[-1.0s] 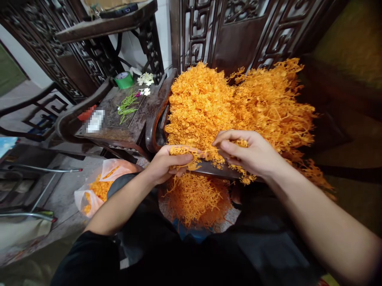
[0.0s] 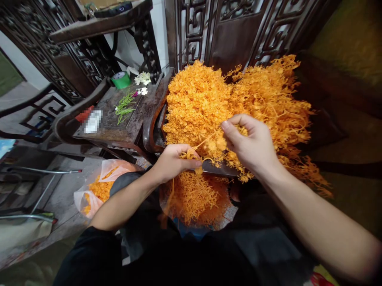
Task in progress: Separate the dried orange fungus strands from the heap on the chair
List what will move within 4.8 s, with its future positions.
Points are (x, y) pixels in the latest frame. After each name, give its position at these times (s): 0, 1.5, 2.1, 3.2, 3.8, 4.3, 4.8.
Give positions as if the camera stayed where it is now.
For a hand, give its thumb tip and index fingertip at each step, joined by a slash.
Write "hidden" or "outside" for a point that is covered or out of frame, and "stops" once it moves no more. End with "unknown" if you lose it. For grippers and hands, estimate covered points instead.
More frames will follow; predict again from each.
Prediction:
branched orange fungus sprig: (192, 154) (185, 147) (177, 147) (178, 142) (197, 143) (197, 147) (186, 145)
left hand: (205, 163)/(198, 162) (186, 145)/(189, 145) (190, 143)/(185, 146) (189, 131)/(186, 130) (205, 147)/(204, 133) (201, 147)/(200, 144) (192, 143)/(190, 140)
right hand: (216, 128)/(220, 137) (190, 146)/(197, 158) (220, 131)/(220, 136) (235, 121)/(240, 123) (200, 140)/(201, 139) (202, 133)/(208, 140) (207, 121)/(216, 129)

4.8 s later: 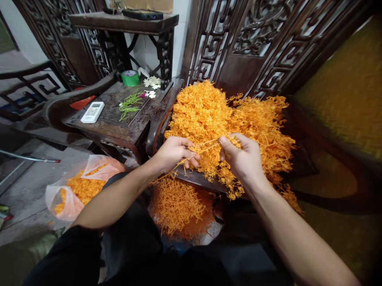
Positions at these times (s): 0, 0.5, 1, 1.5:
branched orange fungus sprig: (191, 154) (190, 150) (189, 151) (192, 165)
left hand: (198, 154)/(196, 150) (196, 148)/(193, 146) (203, 151)/(196, 146) (193, 163)/(192, 160)
right hand: (217, 136)/(222, 145) (236, 134)/(234, 137) (201, 154)/(197, 146) (244, 126)/(245, 132)

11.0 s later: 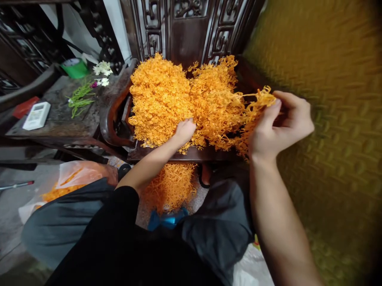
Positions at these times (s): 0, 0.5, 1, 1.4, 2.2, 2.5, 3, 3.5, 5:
long branched orange fungus sprig: (255, 111) (262, 109) (273, 114) (261, 98) (149, 129) (147, 132) (138, 130) (148, 137) (150, 147)
left hand: (191, 127)/(195, 130) (203, 145)/(202, 149) (190, 140)/(192, 144) (191, 148)/(200, 149) (152, 107)/(161, 122) (154, 118)/(148, 134) (152, 121)/(154, 128) (146, 115)/(147, 127) (163, 119)/(154, 134)
right hand: (279, 104)/(275, 93) (287, 102)/(284, 90) (302, 106)/(298, 92) (279, 95)/(280, 80) (159, 100)/(154, 71) (133, 119)/(128, 93) (140, 114)/(133, 112) (166, 105)/(152, 102) (162, 103)/(161, 104)

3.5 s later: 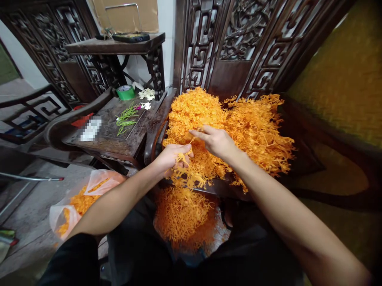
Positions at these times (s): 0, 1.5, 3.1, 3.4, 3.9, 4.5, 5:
long branched orange fungus sprig: (186, 165) (188, 178) (164, 177) (169, 170) (183, 182) (201, 165) (192, 161)
left hand: (191, 145)/(192, 158) (213, 155)/(201, 170) (182, 148)/(179, 164) (179, 141)/(181, 155) (192, 143)/(193, 157) (201, 154)/(192, 137) (197, 158)/(191, 142)
right hand: (209, 135)/(194, 130) (204, 133)/(200, 132) (234, 125)/(231, 126) (205, 145)/(201, 128) (220, 132)/(214, 130) (200, 142)/(198, 144) (209, 138)/(209, 142)

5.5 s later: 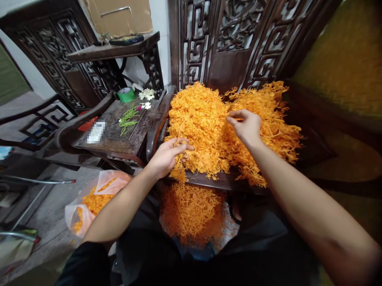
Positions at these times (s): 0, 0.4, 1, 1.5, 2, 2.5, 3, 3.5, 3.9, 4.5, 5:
long branched orange fungus sprig: (180, 159) (184, 158) (183, 148) (185, 152) (181, 146) (175, 138) (163, 143) (164, 147) (158, 132) (168, 139) (195, 152)
left hand: (188, 144)/(188, 142) (186, 152)/(189, 139) (183, 138)/(178, 139) (192, 148)/(176, 145) (191, 145)/(174, 143) (189, 143)/(169, 140) (185, 140)/(162, 142) (186, 140)/(164, 143) (174, 127)/(177, 130) (184, 129)/(196, 129) (194, 150)/(190, 139)
right hand: (227, 118)/(228, 117) (222, 120)/(220, 120) (215, 122)/(217, 125) (195, 143)/(199, 146) (202, 134)/(206, 139) (203, 136)/(204, 141) (192, 146)/(190, 147) (190, 147)/(200, 148) (221, 127)/(223, 112) (191, 154)/(182, 149) (196, 146)/(205, 146)

